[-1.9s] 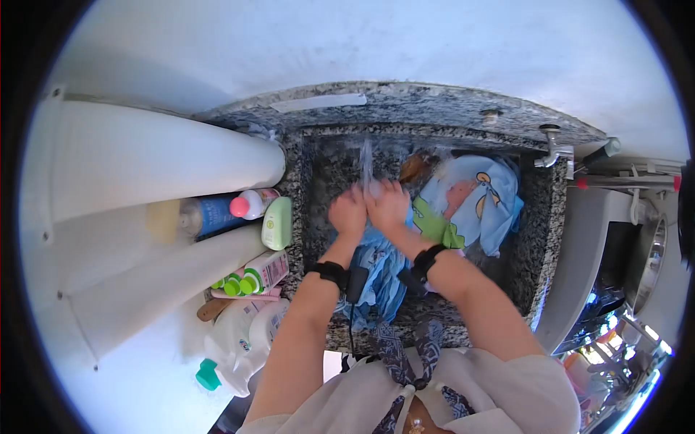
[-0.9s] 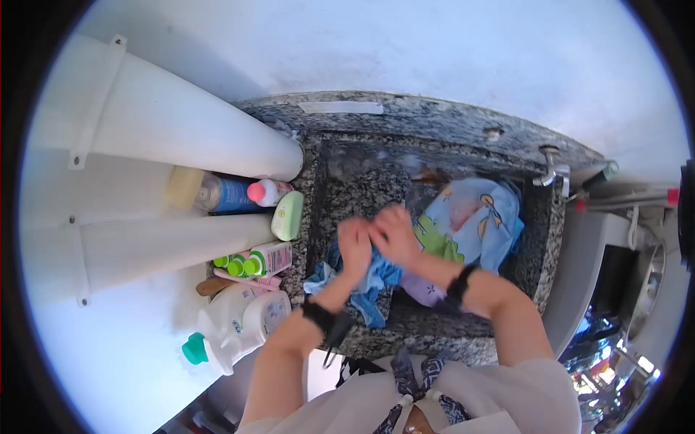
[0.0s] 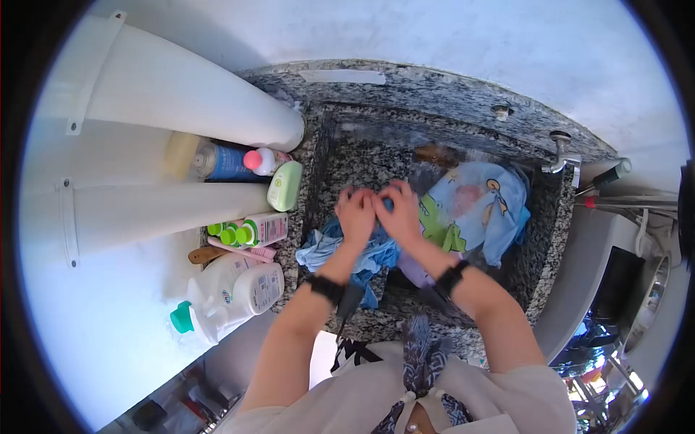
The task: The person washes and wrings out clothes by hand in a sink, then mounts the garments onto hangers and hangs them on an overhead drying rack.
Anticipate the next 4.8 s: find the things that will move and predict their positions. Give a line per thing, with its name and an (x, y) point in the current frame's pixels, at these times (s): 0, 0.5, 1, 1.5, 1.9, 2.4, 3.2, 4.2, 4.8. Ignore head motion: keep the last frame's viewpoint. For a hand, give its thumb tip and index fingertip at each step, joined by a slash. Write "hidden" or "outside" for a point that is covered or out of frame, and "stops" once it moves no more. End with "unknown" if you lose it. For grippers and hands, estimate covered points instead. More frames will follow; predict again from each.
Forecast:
blue printed cloth: (369, 252) (362, 243) (396, 242) (455, 257) (469, 301) (513, 351) (471, 322) hidden (448, 212)
left hand: (366, 195)/(368, 197) (369, 200)/(370, 204) (391, 203)/(389, 192) (417, 253)/(456, 242) (463, 366)/(479, 324) (542, 334)/(557, 293) (446, 328)/(443, 303) unknown
right hand: (379, 197)/(385, 197) (387, 210)/(389, 208) (442, 191)/(421, 198) (512, 257)/(524, 229) (530, 255)/(527, 252) (540, 325)/(536, 311) (523, 300)/(525, 279) unknown

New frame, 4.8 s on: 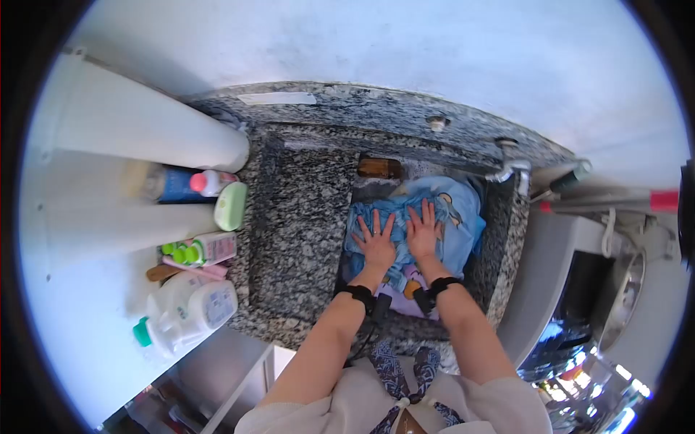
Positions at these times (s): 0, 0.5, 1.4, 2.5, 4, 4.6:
blue printed cloth: (395, 226) (400, 219) (505, 358) (428, 333) (465, 276) (483, 368)
left hand: (390, 241)/(391, 212) (391, 215)/(394, 192) (551, 305)/(562, 220) (275, 264)/(257, 235) (449, 271)/(459, 202) (412, 332)/(481, 258)
right hand: (410, 218)/(411, 207) (412, 204)/(415, 196) (601, 340)/(592, 291) (501, 425)/(619, 366) (510, 266)/(505, 218) (557, 354)/(600, 331)

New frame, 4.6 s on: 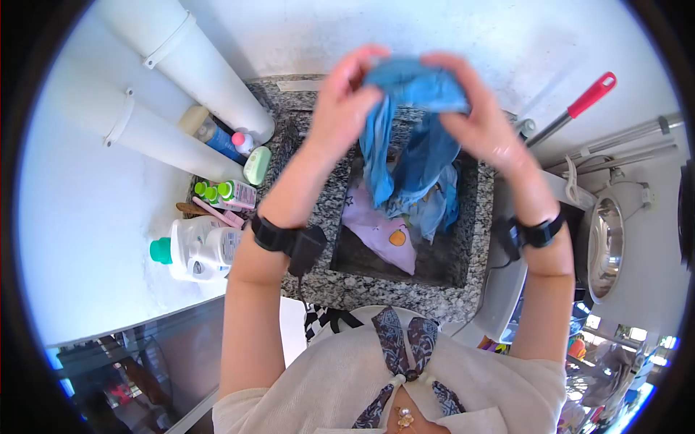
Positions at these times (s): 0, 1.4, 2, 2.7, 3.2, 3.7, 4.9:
blue printed cloth: (418, 119) (421, 130) (433, 161) (353, 159) (353, 186) (355, 200) (326, 174)
left hand: (379, 92)/(386, 53) (367, 165)/(389, 187) (370, 162)/(396, 161) (336, 148)/(354, 137) (312, 192)/(327, 187) (318, 201)/(336, 198) (311, 188)/(305, 186)
right hand: (450, 103)/(429, 59) (447, 95)/(439, 56) (523, 111)/(524, 89) (393, 195)/(359, 189) (425, 168)/(395, 148) (384, 144)/(377, 145) (322, 164)/(329, 145)

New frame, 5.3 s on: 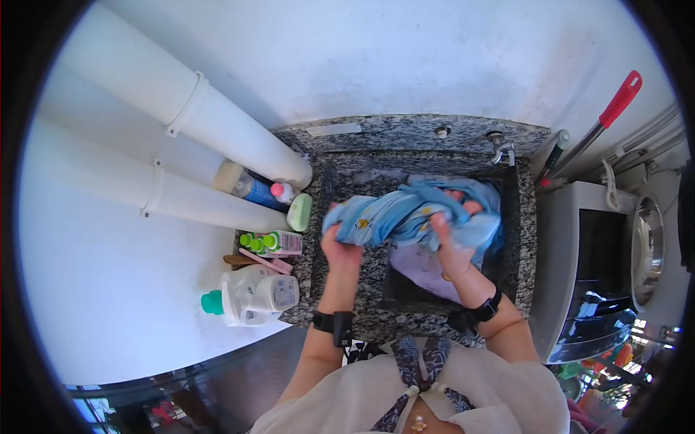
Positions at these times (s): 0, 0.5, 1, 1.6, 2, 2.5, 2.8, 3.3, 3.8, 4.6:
blue printed cloth: (404, 217) (389, 204) (371, 235) (370, 240) (382, 243) (392, 242) (359, 242) (358, 235) (355, 262) (369, 249)
left hand: (341, 220)/(342, 198) (374, 248)/(379, 222) (390, 274)/(405, 267) (395, 284)/(406, 270) (381, 264)/(373, 262) (348, 232)/(370, 223) (292, 249)/(294, 208) (366, 309)/(383, 286) (380, 288)/(388, 275) (383, 290)/(395, 276)
right hand: (435, 209)/(443, 204) (386, 168)/(387, 178) (349, 218)/(351, 207) (360, 221)/(366, 205) (373, 214)/(379, 202) (397, 262)/(404, 243) (446, 219)/(436, 211) (339, 199)/(345, 201) (343, 248)/(334, 238) (356, 228)/(350, 222)

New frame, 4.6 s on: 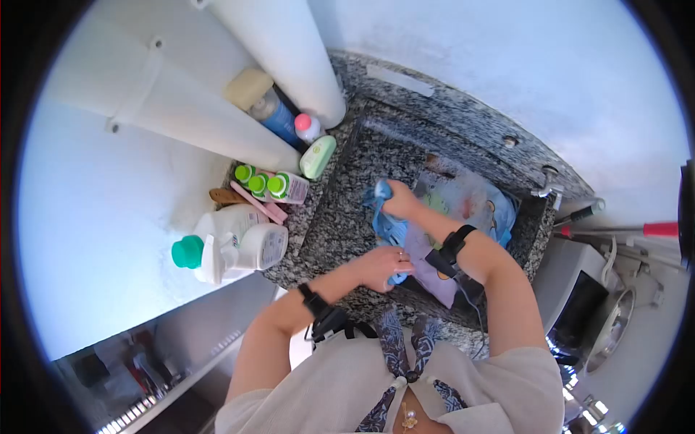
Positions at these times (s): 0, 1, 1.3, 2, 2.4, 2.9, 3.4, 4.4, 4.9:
blue printed cloth: (389, 229) (444, 333) (444, 336) (444, 350) (443, 367) (454, 353) (446, 305) (551, 391) (505, 367)
left hand: (390, 278)/(408, 269) (476, 303)/(498, 285) (486, 316)/(501, 313) (491, 323)/(495, 326) (488, 349)/(500, 349) (508, 329)/(503, 332) (471, 258)/(476, 263) (508, 414)/(545, 384) (476, 427)/(487, 418)
right hand: (381, 199)/(376, 190) (532, 252)/(492, 236) (531, 249)/(508, 241) (509, 281)/(483, 282) (535, 289)/(524, 282) (494, 273)/(487, 268) (499, 352)/(519, 334) (581, 377)/(588, 365) (514, 311)/(516, 297)

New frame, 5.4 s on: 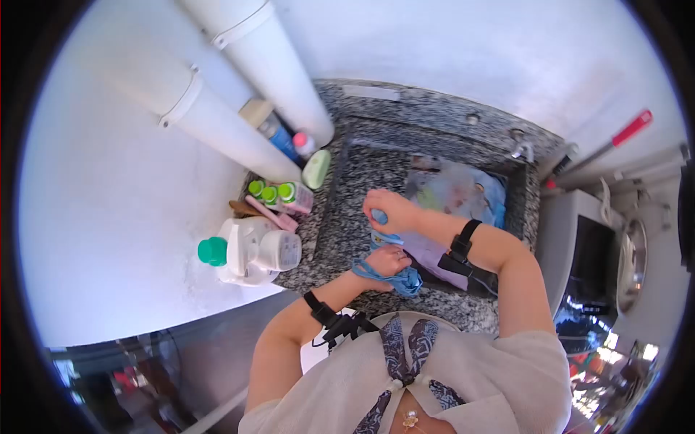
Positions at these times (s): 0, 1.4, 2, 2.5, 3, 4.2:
blue printed cloth: (388, 244) (392, 240) (488, 369) outside outside outside
left hand: (391, 275)/(406, 262) (356, 232)/(362, 223) (507, 341)/(508, 342) outside outside outside
right hand: (375, 220)/(374, 213) (417, 202)/(417, 197) (479, 387)/(507, 375) outside outside outside

